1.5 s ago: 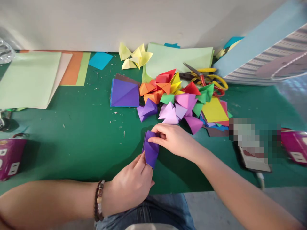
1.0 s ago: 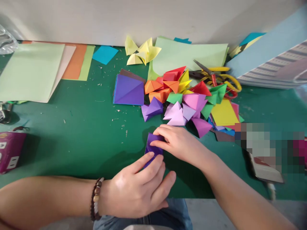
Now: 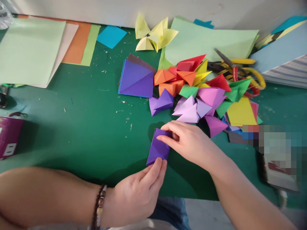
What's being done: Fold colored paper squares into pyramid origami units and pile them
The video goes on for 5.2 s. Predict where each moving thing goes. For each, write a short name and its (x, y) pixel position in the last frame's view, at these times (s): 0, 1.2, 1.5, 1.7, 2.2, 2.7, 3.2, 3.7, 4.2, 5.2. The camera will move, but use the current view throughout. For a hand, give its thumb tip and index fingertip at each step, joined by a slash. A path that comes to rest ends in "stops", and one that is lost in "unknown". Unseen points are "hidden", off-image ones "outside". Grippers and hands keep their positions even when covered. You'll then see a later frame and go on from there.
purple paper square: (159, 148) (158, 147) (157, 146) (157, 145) (155, 143) (156, 144) (156, 144) stops
left hand: (158, 191)/(163, 172) (162, 186)/(160, 167) (158, 185)/(155, 167) (156, 186)/(153, 167) (162, 194)/(165, 165) (156, 196)/(158, 161) (155, 197)/(158, 161) (155, 200)/(157, 161) (156, 197)/(159, 162) (157, 195)/(161, 165)
right hand: (160, 136)/(163, 135) (165, 144)/(165, 144) (162, 138)/(166, 141) (158, 137)/(166, 140) (157, 135)/(164, 138) (157, 134)/(164, 137) (157, 133)/(166, 138) (158, 134)/(165, 138) (158, 132)/(166, 139) (158, 134)/(163, 135)

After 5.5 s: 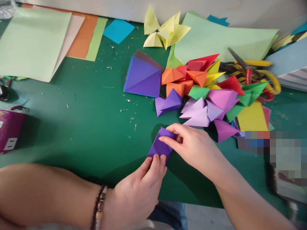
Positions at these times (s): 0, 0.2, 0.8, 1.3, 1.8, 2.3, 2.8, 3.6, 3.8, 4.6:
left hand: (158, 193)/(163, 168) (157, 193)/(163, 168) (157, 191)/(163, 168) (164, 211)/(160, 163) (164, 200)/(160, 161) (164, 189)/(159, 161) (162, 188)/(160, 161) (163, 187)/(161, 160) stops
right hand: (162, 134)/(167, 137) (165, 133)/(167, 137) (165, 132)/(167, 133) (164, 134)/(166, 133) (174, 136)/(173, 129) (172, 155)/(174, 157) (176, 145)/(181, 150) (178, 148)/(183, 152) (178, 144)/(183, 150) (181, 136)/(186, 141)

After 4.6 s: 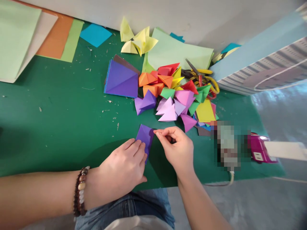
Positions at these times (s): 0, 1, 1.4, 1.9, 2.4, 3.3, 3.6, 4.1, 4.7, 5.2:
purple paper square: (143, 141) (144, 141) (144, 140) (144, 140) (142, 142) (155, 144) (160, 142) (162, 151) (160, 143) (150, 140)
left hand: (145, 179)/(144, 155) (141, 152)/(145, 149) (140, 152)/(143, 151) (139, 153)/(142, 152) (141, 174)/(142, 160) (151, 145)/(141, 150) (149, 144)/(148, 142) (144, 149)/(152, 152) (147, 160)/(157, 136) (144, 143)/(146, 139)
right hand: (158, 132)/(162, 136) (151, 146)/(152, 148) (149, 157)/(150, 160) (147, 165)/(147, 168) (152, 136)/(151, 126) (172, 140)/(171, 136) (176, 145)/(178, 144) (174, 155)/(179, 160) (175, 146)/(179, 130) (173, 143)/(165, 137)

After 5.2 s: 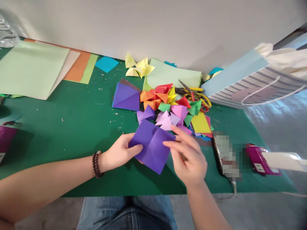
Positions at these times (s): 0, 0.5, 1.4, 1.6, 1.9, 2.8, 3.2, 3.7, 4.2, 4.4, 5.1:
purple paper square: (152, 146) (157, 153) (149, 156) (148, 155) (148, 154) (150, 158) (148, 148) stops
left hand: (147, 148)/(149, 145) (155, 194)/(149, 185) (151, 187)/(141, 185) (156, 198)/(152, 194) (149, 194)/(153, 173) (152, 197)/(157, 180) (152, 189)/(157, 173) (151, 188)/(155, 171) (151, 189)/(155, 172) (151, 189)/(155, 171) (150, 183)/(152, 171)
right hand: (171, 149)/(164, 143) (169, 155)/(169, 162) (150, 148)/(152, 144) (149, 148)/(151, 143) (148, 149)/(149, 143) (148, 145)/(152, 146) (154, 141)/(156, 142) (152, 142)/(154, 141) (151, 142)/(154, 141) (151, 142)/(154, 140) (150, 141)/(151, 136)

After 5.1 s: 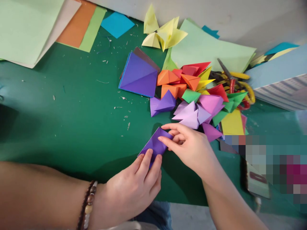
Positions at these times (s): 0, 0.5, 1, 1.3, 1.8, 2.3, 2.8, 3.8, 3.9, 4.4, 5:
left hand: (153, 186)/(157, 171) (153, 185)/(158, 168) (154, 207)/(154, 161) (157, 207)/(154, 161) (154, 201)/(153, 160) (153, 196)/(155, 158) (150, 193)/(154, 159) (156, 191)/(156, 157) (155, 189)/(156, 157) (152, 186)/(160, 155) (153, 188)/(157, 156)
right hand: (160, 137)/(161, 129) (160, 137)/(161, 130) (160, 136)/(161, 130) (160, 136)/(161, 130) (175, 144)/(172, 135) (167, 156)/(165, 153) (173, 148)/(170, 146) (167, 148)/(164, 149) (166, 149)/(163, 151) (162, 158)/(159, 162) (174, 160)/(172, 156)

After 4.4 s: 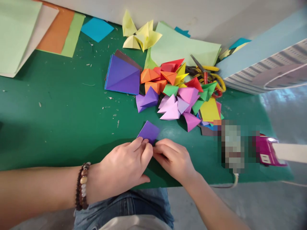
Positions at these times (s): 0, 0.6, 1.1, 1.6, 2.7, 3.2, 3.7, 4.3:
purple paper square: (146, 136) (146, 136) (142, 143) (141, 143) (139, 121) (143, 124) (140, 131) (138, 130)
left hand: (146, 178)/(150, 147) (147, 179)/(148, 149) (149, 189)/(145, 156) (148, 187)/(146, 154) (132, 134)/(144, 129) (147, 158)/(137, 144) (143, 165)/(138, 147) (138, 167)/(138, 153)
right hand: (152, 150)/(150, 154) (162, 150)/(160, 146) (156, 147)/(154, 147) (158, 127)/(156, 124) (154, 135)/(154, 133) (158, 136)/(149, 138) (154, 139)/(149, 141) (149, 133)/(151, 139)

